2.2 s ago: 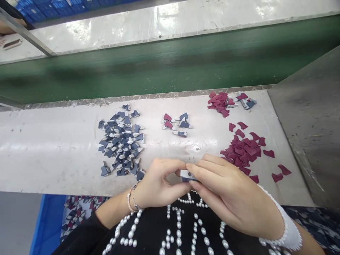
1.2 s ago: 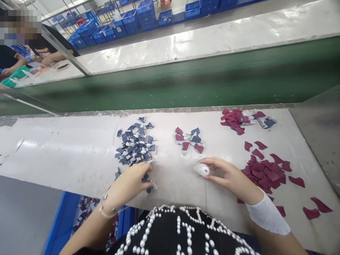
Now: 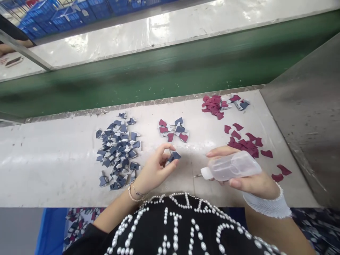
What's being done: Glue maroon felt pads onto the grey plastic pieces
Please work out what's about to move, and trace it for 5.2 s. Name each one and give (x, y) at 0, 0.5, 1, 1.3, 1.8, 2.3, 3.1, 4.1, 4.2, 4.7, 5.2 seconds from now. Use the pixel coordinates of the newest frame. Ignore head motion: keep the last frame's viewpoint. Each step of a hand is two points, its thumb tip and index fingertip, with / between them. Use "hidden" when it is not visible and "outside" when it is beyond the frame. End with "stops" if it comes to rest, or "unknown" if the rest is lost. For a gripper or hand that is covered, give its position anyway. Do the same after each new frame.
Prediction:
clear glue bottle: (233, 166) (236, 169) (217, 176) (209, 178) (210, 180) (208, 180) (214, 188) (219, 194) (221, 193) (220, 189) (216, 180)
grey plastic piece: (174, 157) (177, 158) (175, 163) (174, 166) (175, 166) (174, 165) (177, 166) (177, 166) (176, 165) stops
left hand: (178, 161)/(175, 152) (178, 163)/(183, 150) (184, 174)/(175, 154) (187, 179)/(177, 160) (184, 180)/(177, 160) (186, 183)/(177, 160) (185, 183)/(177, 160) (184, 179)/(176, 159) (184, 178)/(176, 159) (183, 172)/(174, 157) (184, 173)/(173, 158)
right hand: (223, 181)/(207, 158) (216, 185)/(209, 162) (190, 178)/(201, 170) (183, 181)/(195, 173) (185, 179)/(201, 177) (181, 181)/(196, 177) (183, 187)/(191, 172) (190, 194)/(197, 182) (190, 192)/(198, 180) (190, 186)/(201, 182) (191, 180)/(201, 173)

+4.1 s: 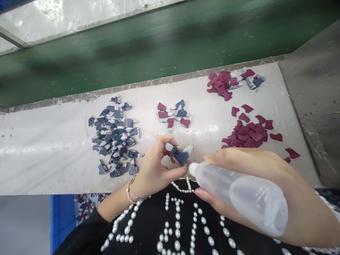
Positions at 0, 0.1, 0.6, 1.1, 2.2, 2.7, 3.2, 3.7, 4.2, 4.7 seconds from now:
clear glue bottle: (239, 193) (242, 192) (241, 186) (240, 178) hidden (208, 136) (192, 157) (192, 157) (192, 157) (193, 162)
grey plastic piece: (180, 154) (179, 153) (177, 152) (176, 152) (169, 155) (164, 146) (167, 142) (167, 144) (170, 143) (158, 141)
maroon felt pad: (235, 111) (235, 111) (235, 111) (235, 111) (235, 111) (235, 111) (237, 107) (236, 112) (234, 119) (232, 126)
left hand: (187, 167)/(178, 147) (186, 166)/(178, 146) (186, 160)/(175, 144) (186, 161)/(175, 145) (186, 168)/(170, 151) (169, 151)/(162, 142) (169, 145)/(162, 140) (173, 147)/(164, 142) (174, 148)/(167, 143) (163, 145)/(155, 141)
right hand: (196, 187)/(204, 174) (196, 185)/(206, 171) (196, 179)/(211, 174) (198, 173)/(211, 164) unknown

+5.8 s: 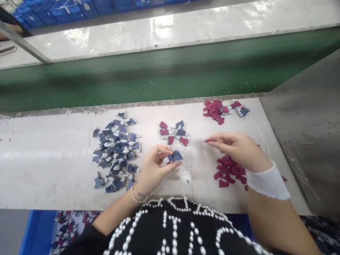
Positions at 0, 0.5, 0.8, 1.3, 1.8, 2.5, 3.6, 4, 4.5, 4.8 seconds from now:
grey plastic piece: (175, 157) (176, 153) (177, 153) (178, 154) (180, 160) (180, 163) (187, 174) (182, 164) (185, 172) (185, 177)
maroon felt pad: (211, 141) (184, 152) (178, 153) (176, 153) (179, 161) (179, 166) (179, 180) (177, 170) hidden hidden
left hand: (180, 162)/(171, 156) (178, 158)/(171, 153) (179, 158)/(172, 153) (182, 159)/(176, 153) (182, 168)/(177, 160) (184, 172)/(179, 163) (185, 185)/(183, 175) (183, 175)/(178, 166) (183, 176)/(177, 165) (184, 180)/(178, 174)
right hand: (208, 142)/(207, 143) (187, 153)/(186, 153) (181, 154)/(185, 155) (179, 152)/(187, 154) (182, 156)/(180, 158) (184, 157)/(186, 166) (189, 176)/(186, 176) (184, 164)/(181, 168) (186, 177)/(172, 163) (189, 180)/(173, 170)

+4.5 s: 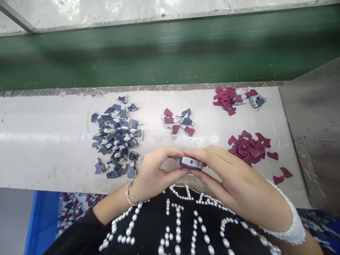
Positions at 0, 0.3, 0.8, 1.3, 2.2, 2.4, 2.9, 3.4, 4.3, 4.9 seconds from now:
clear glue bottle: hidden hidden hidden hidden (189, 168) (189, 164) (259, 185) (277, 177) (249, 173) (229, 180)
grey plastic piece: (191, 163) (191, 168) (188, 168) (186, 167) (184, 131) stops
grey plastic piece: (138, 134) (138, 134) (138, 134) (138, 134) (136, 134) (137, 132) (185, 154) (189, 147) (184, 151) (184, 159)
left hand: (191, 168)/(186, 157) (191, 172)/(185, 165) (188, 175)/(190, 165) (186, 175)/(191, 161) (137, 138)/(138, 132) (140, 135)/(142, 131) (178, 148)/(187, 139) (187, 152)/(187, 139) (189, 165)/(181, 142) (193, 178)/(184, 153)
right hand: (196, 170)/(180, 154) (199, 173)/(181, 162) (197, 172)/(190, 170) (197, 170)/(194, 176) (194, 172)/(183, 160) (187, 170)/(179, 159) (253, 194)/(237, 169) (256, 195)/(243, 164) (211, 173)/(232, 169) (195, 177)/(217, 177)

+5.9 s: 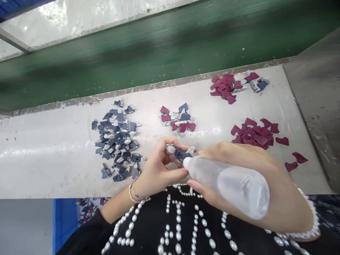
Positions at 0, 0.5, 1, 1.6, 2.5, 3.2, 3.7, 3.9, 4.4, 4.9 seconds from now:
clear glue bottle: (227, 183) (234, 188) (238, 193) (240, 192) (243, 180) (254, 182) (282, 165) (225, 148) (198, 156) (198, 156)
grey plastic piece: (181, 154) (183, 156) (183, 156) (183, 156) (180, 154) (180, 156) (173, 154) (170, 155) (166, 141) (174, 141)
left hand: (192, 172)/(180, 149) (192, 172)/(182, 149) (191, 172)/(183, 150) (191, 172)/(183, 149) (190, 168)/(179, 148) (192, 170)/(179, 149) (188, 167)/(171, 150) (185, 169)/(167, 151) (175, 144)/(163, 137) (183, 143)/(172, 138)
right hand: (190, 184)/(206, 175) (195, 187)/(204, 172) (197, 186)/(210, 178) (197, 188)/(210, 176) (203, 177)/(216, 169) (204, 178)/(221, 170) (243, 174)/(237, 143) (218, 158)/(217, 137) (210, 151)/(202, 138) (227, 125)/(228, 124)

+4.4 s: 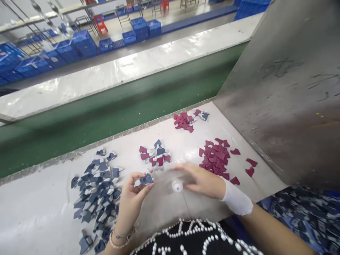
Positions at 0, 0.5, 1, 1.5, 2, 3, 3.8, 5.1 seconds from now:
grey plastic piece: (146, 180) (151, 178) (155, 169) (157, 170) (156, 168) (158, 177) (159, 185) (154, 168)
maroon felt pad: (201, 152) (201, 149) (166, 170) (158, 173) (157, 168) (159, 182) hidden hidden
left hand: (153, 181)/(143, 177) (158, 179)/(150, 176) (160, 172)/(152, 169) (158, 175)/(151, 165) (160, 173)/(153, 168) (159, 188)/(151, 181) (166, 190)/(162, 187) (122, 170)/(124, 162)
right hand: (186, 178)/(176, 168) (194, 151)/(195, 149) (166, 173)/(166, 173) (159, 170)/(163, 169) (157, 165)/(162, 164) (159, 175)/(158, 177) (167, 185)/(154, 186) (180, 199)/(170, 185)

